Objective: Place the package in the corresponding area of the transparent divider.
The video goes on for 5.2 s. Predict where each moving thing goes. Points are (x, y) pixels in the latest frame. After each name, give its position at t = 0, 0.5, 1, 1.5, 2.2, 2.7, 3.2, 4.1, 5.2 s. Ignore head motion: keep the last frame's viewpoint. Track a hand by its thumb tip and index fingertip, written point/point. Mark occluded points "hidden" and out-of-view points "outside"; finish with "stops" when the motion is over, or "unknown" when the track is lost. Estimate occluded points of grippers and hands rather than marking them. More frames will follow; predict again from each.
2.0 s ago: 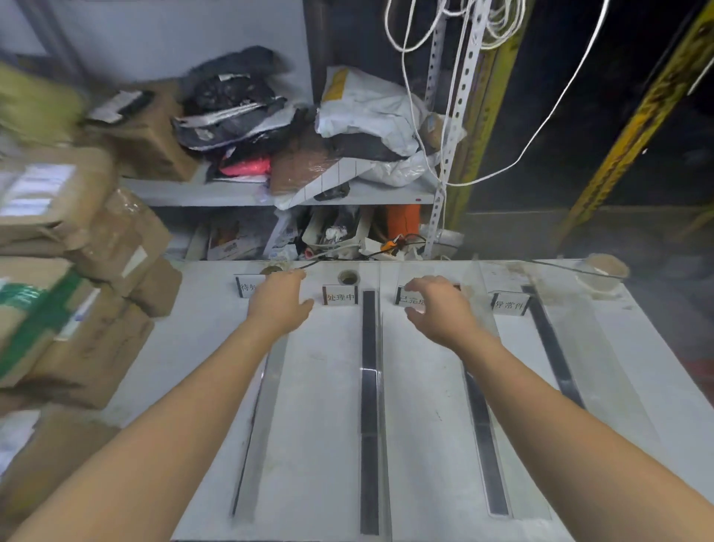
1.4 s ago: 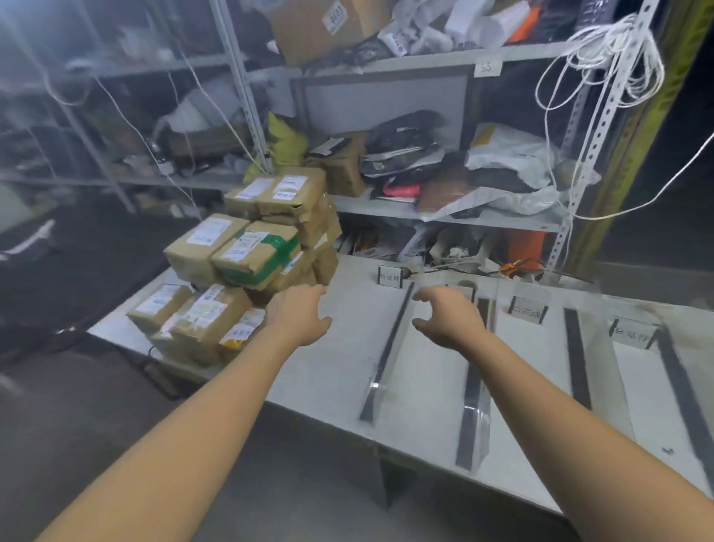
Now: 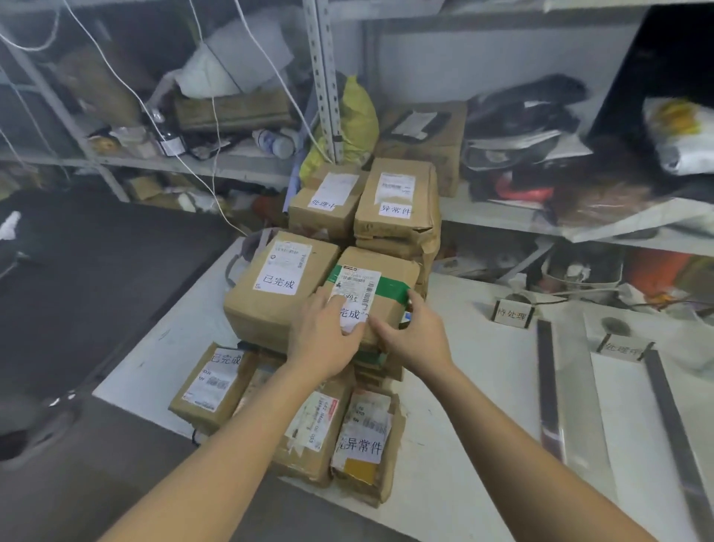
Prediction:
cardboard box with green tape: (371, 293) (379, 302) (396, 318) (405, 306) (658, 366) outside outside outside outside
left hand: (363, 317)/(344, 293) (363, 330)/(335, 294) (366, 357)/(351, 308) (378, 352)/(362, 301) (662, 434)/(619, 349) outside outside outside (586, 517)/(523, 433)
right hand: (366, 312)/(405, 287) (386, 327)/(407, 303) (393, 363)/(414, 328) (409, 357)/(427, 320) (710, 451)/outside outside outside outside (706, 506)/(670, 425)

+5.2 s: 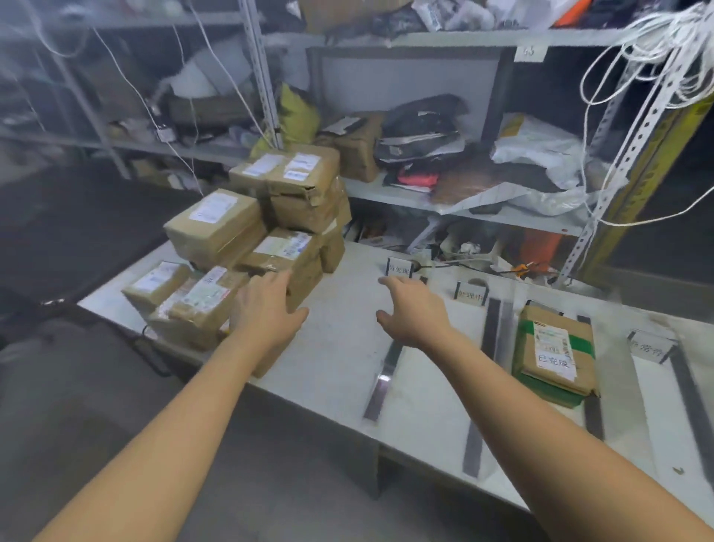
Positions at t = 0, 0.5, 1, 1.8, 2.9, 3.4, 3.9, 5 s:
plain cardboard box labeled 已完成: (213, 224) (213, 224) (215, 220) (219, 230) (395, 245) (582, 300) (577, 316) (580, 329)
left hand: (309, 302)/(289, 263) (176, 259)/(162, 227) (172, 214)/(163, 205) (181, 223)/(189, 218) (348, 264)/(355, 238) (562, 316)/(555, 294) (588, 326)/(575, 303) (485, 284)/(462, 253)
right hand: (380, 307)/(381, 273) (247, 268)/(258, 242) (214, 220)/(231, 212) (180, 225)/(206, 223) (364, 272)/(397, 254) (583, 325)/(603, 311) (598, 329)/(605, 316) (539, 294)/(543, 264)

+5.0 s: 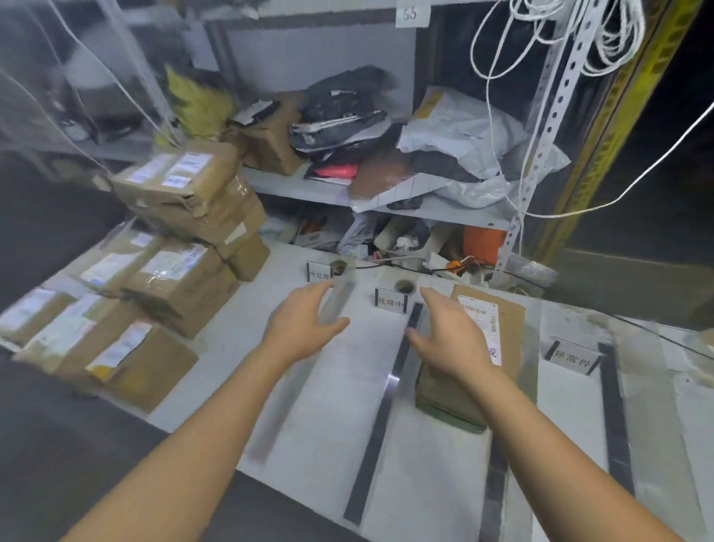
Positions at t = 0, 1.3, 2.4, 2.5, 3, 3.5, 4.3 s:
flat worn cardboard box labeled 异常件: (192, 177) (180, 168) (164, 164) (168, 173) (249, 287) (459, 379) (647, 443)
left hand: (348, 315)/(330, 276) (137, 176)/(136, 171) (124, 183)/(150, 168) (134, 194)/(156, 177) (214, 316)/(230, 272) (415, 401)/(419, 338) (625, 470)/(596, 435)
right hand: (409, 325)/(421, 286) (174, 182)/(197, 183) (156, 189)/(202, 187) (154, 198)/(210, 198) (252, 339)/(294, 325) (473, 449)/(511, 435) (689, 490)/(688, 472)

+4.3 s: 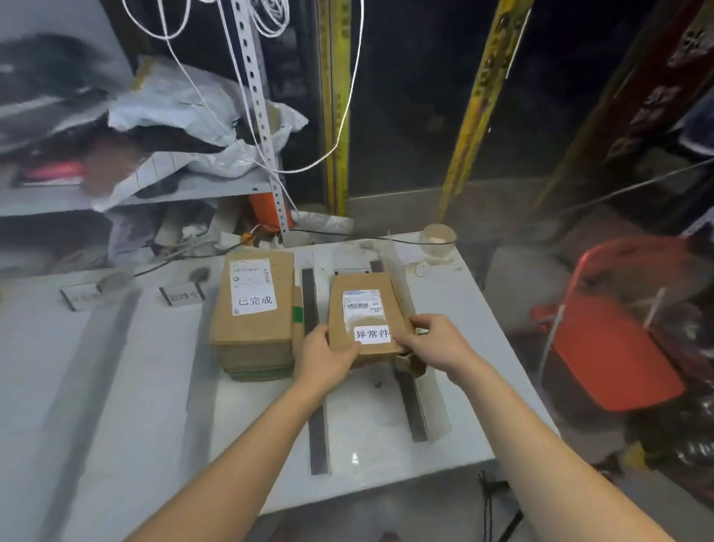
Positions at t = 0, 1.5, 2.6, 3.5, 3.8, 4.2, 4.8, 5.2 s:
flat worn cardboard box labeled 异常件: (367, 316) (349, 345) stops
cardboard box labeled 处理中: outside outside outside outside outside outside outside (78, 307)
left hand: (361, 342)/(345, 328) outside outside outside outside outside outside (10, 318)/(25, 293)
right hand: (398, 335)/(402, 324) (92, 328)/(92, 279) outside outside outside outside outside (8, 327)/(107, 292)

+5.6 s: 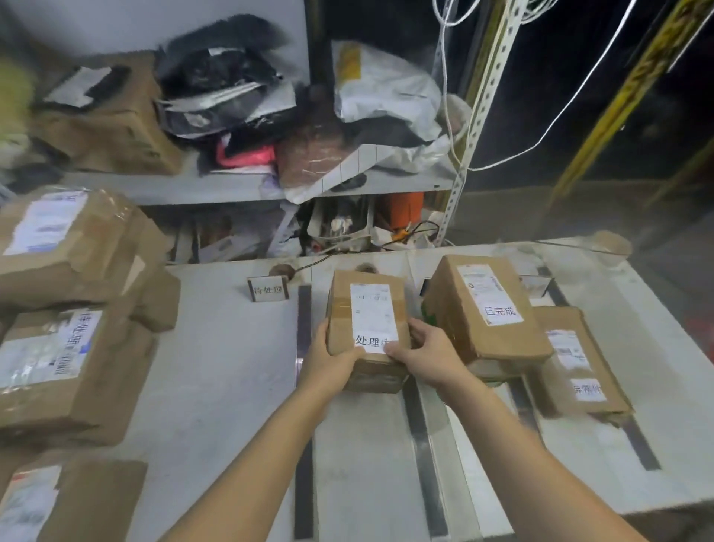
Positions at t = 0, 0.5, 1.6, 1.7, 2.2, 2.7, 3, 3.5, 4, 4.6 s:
cardboard box labeled 处理中: (369, 324) (371, 335) (368, 343) stops
crumpled taped box labeled 异常件 with blue-marked label: (61, 244) (61, 244) (61, 244) (61, 244) (61, 244) (51, 234) (54, 235) (3, 241) (95, 303) (576, 481)
left hand: (369, 347)/(341, 317) (373, 365)/(358, 340) (21, 359)/outside outside outside outside outside outside outside outside/(510, 467)
right hand: (384, 350)/(392, 326) (389, 357)/(392, 336) (164, 341)/(168, 281) (114, 349)/(127, 288) (19, 319)/(57, 267) (12, 247)/(72, 224) (13, 255)/(78, 222) outside (8, 410)/(97, 325) outside

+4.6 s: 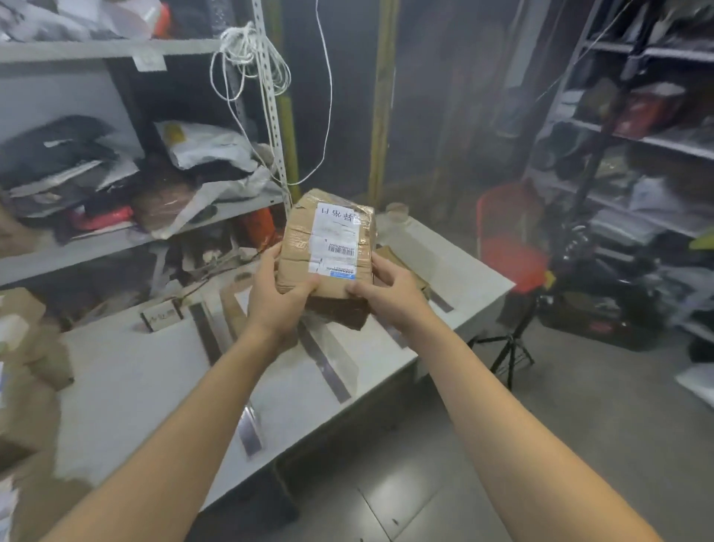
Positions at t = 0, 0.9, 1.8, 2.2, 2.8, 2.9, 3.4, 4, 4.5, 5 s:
crumpled taped box labeled 异常件 with blue-marked label: (328, 251) (401, 217) (395, 247) (393, 248) (393, 248) (393, 248) hidden hidden hidden hidden
left hand: (315, 276)/(291, 243) (406, 226)/(386, 214) (408, 257)/(384, 251) (396, 230)/(366, 221) (261, 280)/(218, 261) (226, 302)/(177, 282) (23, 416)/outside outside outside outside
right hand: (347, 287)/(351, 253) (422, 222)/(414, 206) (418, 246)/(409, 237) (409, 229)/(399, 215) (311, 251)/(292, 230) (285, 266)/(265, 243) (134, 334)/(112, 300) (4, 389)/outside outside outside

